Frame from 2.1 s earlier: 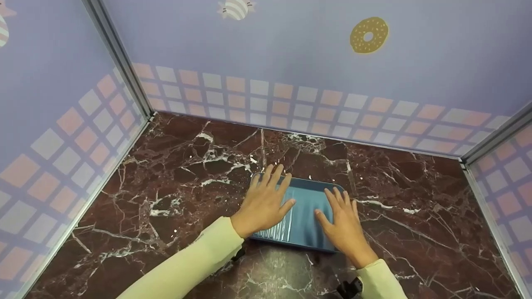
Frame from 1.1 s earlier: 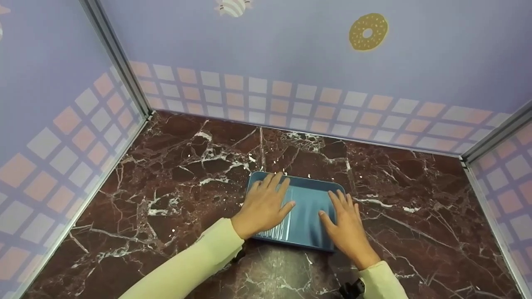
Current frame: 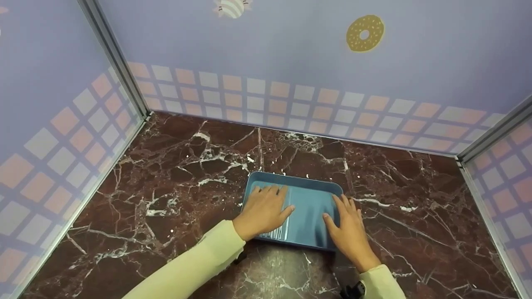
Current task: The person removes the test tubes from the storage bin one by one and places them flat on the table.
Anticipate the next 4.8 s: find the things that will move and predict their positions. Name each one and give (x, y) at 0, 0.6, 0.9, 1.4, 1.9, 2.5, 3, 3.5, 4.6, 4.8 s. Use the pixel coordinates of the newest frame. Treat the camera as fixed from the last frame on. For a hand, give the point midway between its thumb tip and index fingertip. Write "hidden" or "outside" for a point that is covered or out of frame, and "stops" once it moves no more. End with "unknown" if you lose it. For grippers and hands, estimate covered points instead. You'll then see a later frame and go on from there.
left hand: (287, 194) (285, 202) (284, 203) (279, 204) (278, 205) (279, 205) (281, 211) (284, 214) stops
right hand: (326, 200) (329, 204) (330, 204) (334, 204) (340, 207) (340, 214) (342, 218) stops

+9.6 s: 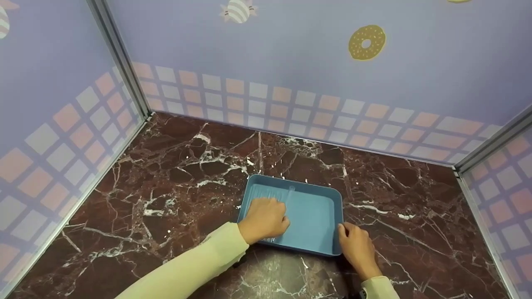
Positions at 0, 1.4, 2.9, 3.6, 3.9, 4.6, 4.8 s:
clear test tube: (284, 211) (271, 206) (250, 202) (243, 201) (239, 201) (236, 201) (235, 202)
left hand: (275, 216) (264, 211) (245, 205) (237, 203) (234, 203) (229, 205) (228, 206)

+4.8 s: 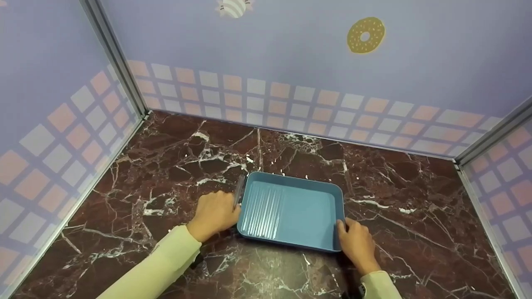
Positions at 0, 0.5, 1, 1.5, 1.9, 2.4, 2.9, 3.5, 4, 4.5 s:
left hand: (228, 204) (229, 206) (228, 205) (228, 206) (229, 207) (228, 204) (230, 202) (236, 201) (242, 200) (246, 202)

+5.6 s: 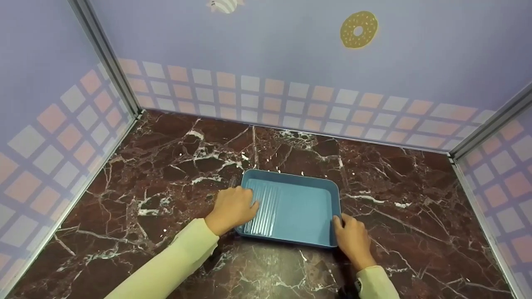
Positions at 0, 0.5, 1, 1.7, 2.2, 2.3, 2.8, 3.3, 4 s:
left hand: (249, 201) (253, 202) (257, 203) (261, 206) (265, 209) (266, 210) (267, 210) (270, 211) (271, 213)

